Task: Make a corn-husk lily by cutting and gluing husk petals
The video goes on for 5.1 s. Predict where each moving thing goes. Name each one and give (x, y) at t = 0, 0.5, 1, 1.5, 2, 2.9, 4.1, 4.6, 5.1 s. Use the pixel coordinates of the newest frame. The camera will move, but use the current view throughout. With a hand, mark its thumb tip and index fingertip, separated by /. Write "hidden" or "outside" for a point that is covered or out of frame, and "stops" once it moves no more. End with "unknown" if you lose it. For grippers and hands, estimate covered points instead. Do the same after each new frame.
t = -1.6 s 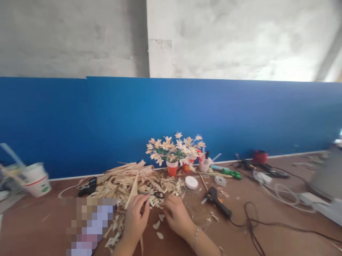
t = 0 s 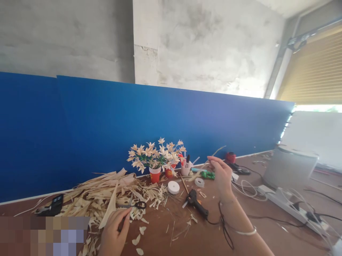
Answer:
pale corn husk piece: (207, 162) (143, 240) (135, 227) (134, 217) (136, 221) (133, 218) (152, 205) (142, 219) (139, 222)
thin flower stem: hidden hidden (94, 215) hidden hidden hidden (118, 209) hidden hidden
left hand: (129, 216)/(133, 210) (141, 219)/(140, 226) (104, 207)/(104, 213) (128, 210)/(130, 213) (128, 210)/(132, 210) (132, 215)/(130, 220) (128, 212)/(129, 214) (141, 218)/(139, 227) (138, 216)/(135, 227)
right hand: (211, 162)/(206, 159) (142, 207)/(136, 205) (136, 229)/(130, 234) (135, 219)/(140, 223) (137, 219)/(140, 224) (136, 219)/(137, 226) (152, 199)/(152, 203) (142, 211)/(143, 214) (139, 216)/(140, 215)

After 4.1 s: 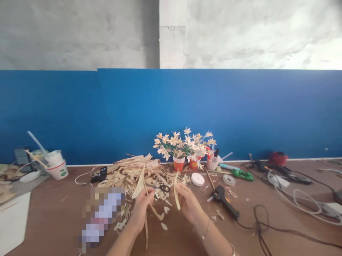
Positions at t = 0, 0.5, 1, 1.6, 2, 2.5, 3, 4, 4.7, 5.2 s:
pale corn husk piece: (176, 191) (167, 201) (163, 203) (166, 200) (165, 200) (164, 199) (161, 196) (164, 197) (143, 183) (143, 184)
narrow corn husk strip: hidden hidden hidden hidden hidden hidden hidden hidden (171, 191) (168, 197)
left hand: (154, 192)/(155, 194) (165, 200)/(163, 207) (163, 198)/(159, 205) (160, 196)/(160, 201) (163, 201)/(162, 202) (158, 195)/(159, 200) (158, 195)/(159, 200) (160, 201)/(162, 200) (144, 189)/(142, 185) (140, 192)/(137, 183)
right hand: (176, 186)/(176, 190) (167, 195)/(167, 197) (164, 198)/(164, 197) (166, 200)/(163, 196) (165, 199)/(165, 197) (167, 198)/(164, 195) (163, 200)/(168, 201) (163, 200)/(162, 203) (175, 189)/(175, 194) (170, 191)/(171, 198)

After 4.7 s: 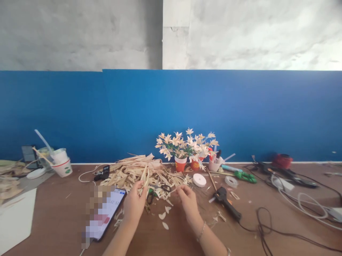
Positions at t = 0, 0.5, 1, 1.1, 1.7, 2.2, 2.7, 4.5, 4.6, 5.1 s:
pale corn husk piece: (144, 182) (145, 183) (146, 184) (147, 183) (157, 181) (156, 182) (151, 188) (148, 191) stops
narrow corn husk strip: (172, 191) (170, 197) (158, 204) (156, 201) (155, 200) hidden hidden hidden hidden hidden
left hand: (145, 188)/(144, 184) (141, 191)/(139, 182) (144, 191)/(144, 192) (143, 189)/(144, 190) (152, 189)/(153, 192) (150, 189)/(150, 192) (151, 190)/(152, 185) (165, 186)/(164, 192) (169, 191)/(166, 197) (172, 198)/(172, 200)
right hand: (177, 189)/(176, 194) (172, 191)/(173, 198) (162, 197)/(162, 203) (160, 195)/(158, 199) (156, 186)/(155, 192) (164, 185)/(163, 191) (161, 183)/(159, 187) (169, 197)/(165, 199) (173, 201)/(169, 204) (175, 205)/(169, 207)

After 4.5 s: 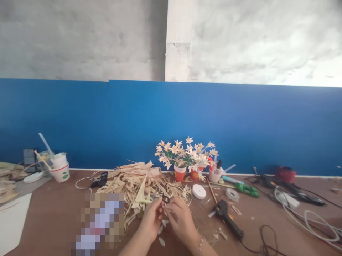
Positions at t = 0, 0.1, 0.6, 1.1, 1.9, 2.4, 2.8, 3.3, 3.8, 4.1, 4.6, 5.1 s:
thin flower stem: (162, 206) (165, 207) (168, 209) (169, 211) (172, 211) (170, 211) (170, 212) (171, 212) (169, 214) (169, 212) (166, 209) (166, 209)
left hand: (163, 196)/(161, 203) (167, 202)/(164, 208) (170, 210)/(170, 212) (169, 210)/(170, 215) (171, 215)/(175, 214) (169, 211)/(171, 215) (169, 214)/(173, 215) (169, 214)/(173, 215) (166, 217)/(167, 220) (167, 211)/(167, 220) (166, 207)/(166, 217) (166, 207)/(166, 217)
right hand: (167, 209)/(162, 211) (171, 213)/(166, 216) (173, 218)/(166, 220) (171, 213)/(169, 217) (172, 214)/(173, 219) (172, 211)/(172, 214) (171, 215)/(173, 219) (171, 210)/(173, 217) (173, 218)/(172, 220) (173, 213)/(173, 218) (175, 207)/(174, 210) (177, 204)/(175, 208)

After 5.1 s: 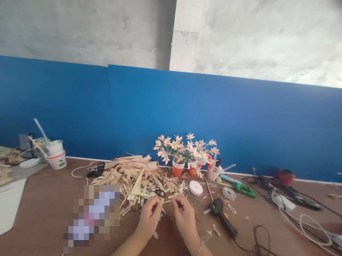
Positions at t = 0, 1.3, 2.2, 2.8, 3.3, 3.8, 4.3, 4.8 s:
thin flower stem: (162, 203) (164, 202) (166, 202) (168, 205) (169, 205) (169, 208) stops
left hand: (162, 202)/(161, 211) (164, 200)/(165, 204) (166, 203)/(170, 200) (169, 205)/(168, 214) (167, 205)/(170, 207) (168, 208)/(170, 209) (169, 209)/(169, 210) (171, 208)/(168, 215)
right hand: (173, 200)/(171, 203) (164, 205)/(164, 211) (168, 203)/(167, 209) (170, 203)/(171, 210) stops

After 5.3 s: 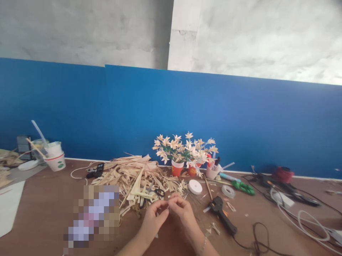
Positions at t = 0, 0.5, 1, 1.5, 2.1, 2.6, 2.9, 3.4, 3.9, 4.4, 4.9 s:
black hot glue gun: (220, 210) (220, 210) (220, 210) (220, 210) (220, 210) (220, 210) (218, 208) (219, 203) (221, 202) (232, 205) (193, 207)
thin flower stem: (169, 206) (167, 206) (168, 206) (167, 206) (167, 206) (167, 204) (168, 204) (167, 202) (166, 203) (166, 202) (165, 200)
left hand: (169, 209)/(171, 207) (171, 209)/(171, 212) (169, 207)/(169, 215) (170, 209)/(170, 212) (168, 208)/(170, 214) (167, 205)/(168, 211) (169, 205)/(168, 210) (168, 206)/(167, 209) (168, 206)/(167, 210) (167, 205)/(166, 209) (165, 201)/(165, 210)
right hand: (170, 203)/(170, 209) (167, 204)/(168, 209) (169, 203)/(170, 207) (167, 204)/(169, 210) (168, 204)/(172, 209) (187, 192)/(186, 193) (219, 216)/(221, 206) (221, 212)/(223, 204) (227, 212)/(223, 201) (222, 208)/(218, 205) (186, 213)/(186, 209)

